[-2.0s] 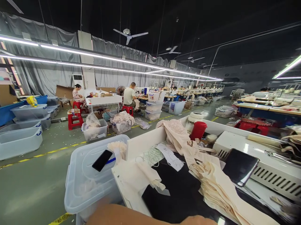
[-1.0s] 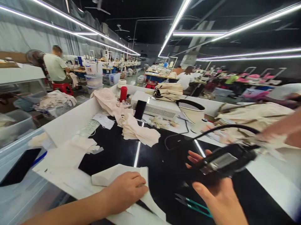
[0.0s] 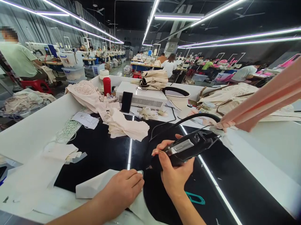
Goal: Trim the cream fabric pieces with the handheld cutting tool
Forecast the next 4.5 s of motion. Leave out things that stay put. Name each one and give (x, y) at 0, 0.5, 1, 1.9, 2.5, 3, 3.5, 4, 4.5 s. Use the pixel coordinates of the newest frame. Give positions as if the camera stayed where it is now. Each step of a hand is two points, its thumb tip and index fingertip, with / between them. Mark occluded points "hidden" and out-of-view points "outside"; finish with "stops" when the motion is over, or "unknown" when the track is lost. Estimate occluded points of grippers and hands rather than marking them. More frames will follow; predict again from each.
black handheld cutting tool: (184, 149) (182, 150) (182, 150) (177, 148) (174, 148) (172, 148) (174, 149) (172, 149) (171, 148)
right hand: (158, 147)/(176, 137) (162, 151)/(173, 138) (161, 149)/(173, 138) (160, 147)/(168, 137) (159, 148)/(165, 138) (157, 149)/(163, 139) (158, 148)/(164, 139) (155, 148)/(162, 140) (153, 147)/(160, 140)

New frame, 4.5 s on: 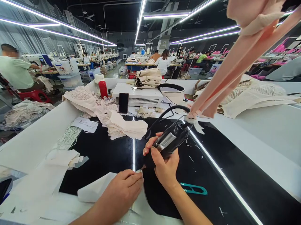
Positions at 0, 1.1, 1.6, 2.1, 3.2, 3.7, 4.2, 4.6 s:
black handheld cutting tool: (167, 143) (164, 143) (181, 155) (186, 161) (186, 156) (181, 155) (184, 161) (187, 163)
cream fabric piece: (115, 191) (115, 191) (115, 177) (108, 178) stops
left hand: (141, 183)/(146, 180) (141, 187)/(147, 180) (123, 171)/(129, 164) (141, 192)/(144, 188) (144, 194)/(145, 184) (143, 194)/(145, 184) (142, 193)/(144, 184) (139, 197)/(141, 186)
right hand: (150, 144)/(157, 137) (145, 145)/(152, 138) (162, 155)/(167, 145) (166, 162)/(172, 150) (164, 157)/(171, 147) (162, 157)/(168, 148) (164, 163)/(170, 152) (165, 164)/(171, 153)

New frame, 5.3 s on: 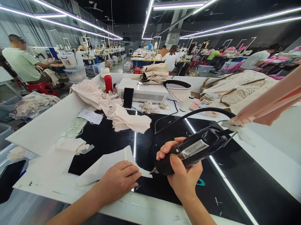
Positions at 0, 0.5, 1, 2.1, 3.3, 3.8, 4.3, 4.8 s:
black handheld cutting tool: (190, 151) (175, 145) (184, 147) (178, 152) (182, 143) (175, 137) (167, 138) (166, 142)
cream fabric piece: (113, 166) (113, 166) (112, 166) (112, 166) (124, 171) (119, 175) (119, 176) (119, 179)
left hand: (140, 181)/(142, 175) (140, 182)/(142, 175) (140, 183)/(142, 175) (139, 181)/(142, 175) (125, 171)/(129, 175) (133, 172)/(141, 164) (132, 174)/(139, 164) (132, 176)/(144, 162)
right hand: (169, 150)/(175, 141) (157, 144)/(165, 138) (163, 146)/(170, 139) (162, 152)/(167, 143) (163, 143)/(170, 138) (156, 140)/(163, 138) (151, 141)/(158, 139) (150, 144)/(155, 141)

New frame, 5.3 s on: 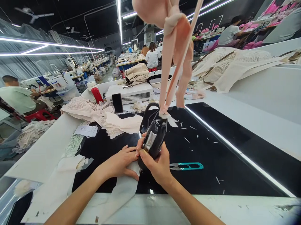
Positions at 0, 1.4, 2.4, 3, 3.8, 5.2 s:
black handheld cutting tool: (153, 141) (177, 147) (148, 128) (147, 129) (151, 132) (179, 142)
cream fabric piece: (124, 186) (128, 181) (131, 181) (131, 181) (129, 181) (128, 173)
left hand: (138, 181)/(148, 155) (133, 165)/(136, 164) (133, 167)/(138, 165) (132, 167)/(137, 164) (131, 167)/(137, 164) (141, 173)/(145, 173)
right hand: (138, 147)/(142, 140) (157, 153)/(159, 140) (132, 132)/(138, 125) (131, 133)/(137, 126) (134, 136)/(140, 130) (155, 147)/(163, 136)

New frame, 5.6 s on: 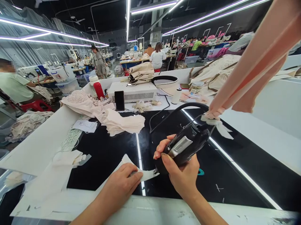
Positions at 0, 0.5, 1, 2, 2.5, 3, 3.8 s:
black handheld cutting tool: (182, 146) (171, 143) (165, 140) (155, 136) (172, 129) (191, 120) (191, 120)
cream fabric piece: (125, 174) (126, 174) (125, 173) (125, 172) (130, 176) (128, 137) (125, 123)
left hand: (139, 178)/(143, 177) (137, 177)/(144, 175) (137, 177)/(144, 175) (138, 177)/(144, 173) (136, 163)/(136, 165) (124, 117)/(126, 114) (119, 115)/(117, 112)
right hand: (158, 150)/(168, 140) (150, 146)/(159, 137) (145, 144)/(152, 136) (137, 140)/(143, 135) (170, 144)/(183, 134) (135, 145)/(131, 146) (137, 117)/(135, 118)

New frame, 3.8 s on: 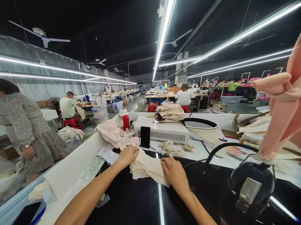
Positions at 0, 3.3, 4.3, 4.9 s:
left hand: (141, 153)/(140, 148) (137, 221)/outside outside outside
right hand: (163, 161)/(160, 161) outside (179, 208)/(161, 191) outside

